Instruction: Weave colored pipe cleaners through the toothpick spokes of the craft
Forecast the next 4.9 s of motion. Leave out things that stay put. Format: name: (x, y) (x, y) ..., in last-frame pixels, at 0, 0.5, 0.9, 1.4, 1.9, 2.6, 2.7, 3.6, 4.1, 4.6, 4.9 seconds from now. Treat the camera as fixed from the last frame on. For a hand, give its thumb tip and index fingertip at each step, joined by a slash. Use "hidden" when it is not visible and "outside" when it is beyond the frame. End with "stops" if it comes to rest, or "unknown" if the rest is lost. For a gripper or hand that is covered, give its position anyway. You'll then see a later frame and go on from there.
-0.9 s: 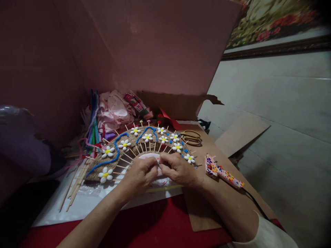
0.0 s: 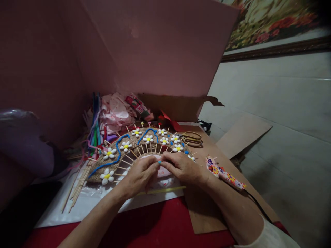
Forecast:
light blue pipe cleaner: (160, 163) (159, 169) (160, 166) (195, 170) (159, 157) (158, 158) (158, 158) (156, 158) stops

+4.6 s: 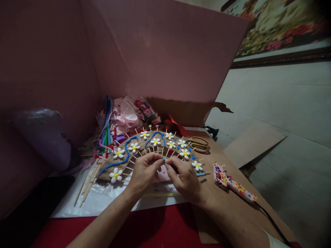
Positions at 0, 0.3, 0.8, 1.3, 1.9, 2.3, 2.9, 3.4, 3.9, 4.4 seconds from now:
light blue pipe cleaner: (164, 161) (163, 161) (164, 167) (164, 163) (166, 160) (167, 160) (167, 162) (167, 162) (168, 161) (174, 164)
left hand: (165, 159)/(165, 161) (163, 162)/(164, 164) (163, 169)/(167, 171) (164, 165)/(167, 168) (166, 162)/(168, 166) (168, 160)/(167, 172) (168, 163)/(169, 172) (167, 163)/(168, 174) (169, 164)/(172, 171) (169, 167)/(170, 174)

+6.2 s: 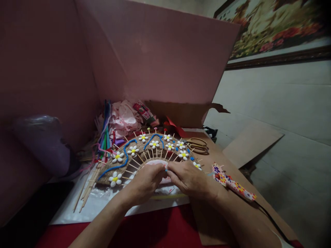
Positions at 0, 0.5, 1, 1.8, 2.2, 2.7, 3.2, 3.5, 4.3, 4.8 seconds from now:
light blue pipe cleaner: (167, 169) (167, 172) (166, 173) (163, 166) (162, 163) (163, 162) (180, 171) (177, 164) (177, 164) (176, 153)
brass-handled scissors: (197, 146) (197, 146) (197, 146) (197, 146) (197, 146) (197, 146) (197, 146) (196, 144) (271, 157) (193, 190)
left hand: (167, 171)/(167, 181) (169, 172)/(166, 184) (168, 173)/(163, 185) (164, 172)/(172, 179) (163, 166)/(165, 174) (166, 162)/(165, 162) (161, 159)/(158, 158) (158, 158)/(156, 155) (154, 158)/(152, 155) (153, 159)/(151, 155)
right hand: (168, 172)/(169, 176) (168, 174)/(169, 181) (168, 174)/(170, 181) (165, 173)/(166, 180) (165, 168)/(164, 173) (166, 164)/(167, 174) (187, 149)/(185, 151) (204, 147)/(200, 146) (253, 164)/(244, 148) (194, 203)/(192, 190)

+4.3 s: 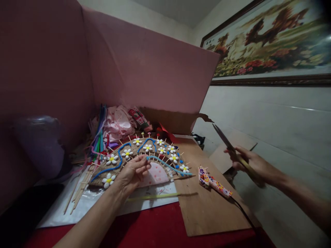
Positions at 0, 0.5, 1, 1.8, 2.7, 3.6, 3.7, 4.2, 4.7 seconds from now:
light blue pipe cleaner: (169, 166) (167, 156) (171, 160) (173, 161) (170, 181) stops
brass-handled scissors: (239, 158) (181, 184) (170, 178) (170, 176) (176, 169) (178, 146) (178, 147) (185, 149) (185, 149)
left hand: (149, 159)/(146, 157) (147, 160)/(146, 157) (153, 161)/(149, 162) (154, 163)/(151, 161) (154, 162)/(150, 161) (154, 161)/(154, 159) (154, 162)/(154, 159) stops
right hand: (228, 165)/(222, 152) (182, 198)/(181, 187) (164, 190)/(169, 175) (160, 190)/(164, 171) (166, 175)/(167, 162) (180, 150)/(175, 143) (181, 150)/(176, 143) (207, 174)/(205, 163) (212, 182)/(207, 172)

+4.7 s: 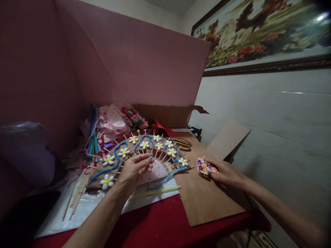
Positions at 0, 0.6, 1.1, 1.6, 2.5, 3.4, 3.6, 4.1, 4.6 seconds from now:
small light blue pipe cleaner coil: (151, 159) (153, 160) (151, 161) (156, 163) (165, 169) (150, 159) stops
floral-patterned hot glue gun: (208, 168) (228, 152) (186, 160) (179, 156) (179, 153) (174, 162) stops
left hand: (153, 159)/(153, 155) (154, 161)/(154, 156) (153, 162)/(153, 157) (158, 163)/(157, 161) (167, 169)/(166, 171) (151, 158)/(149, 162) (151, 158)/(149, 162) (151, 159)/(151, 162) (153, 160)/(152, 163)
right hand: (211, 171)/(205, 163) (221, 155)/(219, 157) (177, 170)/(185, 182) (169, 170)/(166, 164) (167, 167)/(167, 163) (168, 175)/(166, 183) (168, 175)/(166, 181) (167, 176)/(162, 175) (167, 174)/(161, 173)

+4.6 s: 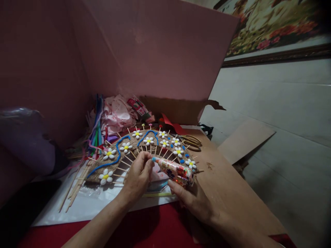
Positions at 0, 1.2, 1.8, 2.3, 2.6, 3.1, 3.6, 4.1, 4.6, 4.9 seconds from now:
small light blue pipe cleaner coil: (154, 159) (154, 159) (154, 159) (153, 159) (155, 160) (156, 161) (157, 162) (156, 160) (154, 159) (138, 144)
floral-patterned hot glue gun: (178, 174) (178, 174) (179, 173) (179, 173) (180, 172) (180, 171) (185, 169) (226, 146) (218, 174) (220, 176)
left hand: (155, 159)/(153, 163) (155, 160)/(154, 162) (155, 159)/(154, 162) (158, 159)/(155, 162) (160, 161)/(159, 163) (162, 164)/(160, 164) (161, 164)/(160, 166) (161, 163)/(157, 166) (161, 164)/(155, 164) (145, 146)/(139, 149)
right hand: (170, 180)/(163, 176) (170, 181)/(162, 171) (170, 180)/(162, 168) (170, 178)/(162, 171) (170, 178)/(163, 175) (171, 177)/(164, 175) (175, 176)/(172, 185) (217, 154)/(220, 159) (222, 179)/(216, 166) (193, 160)/(190, 159)

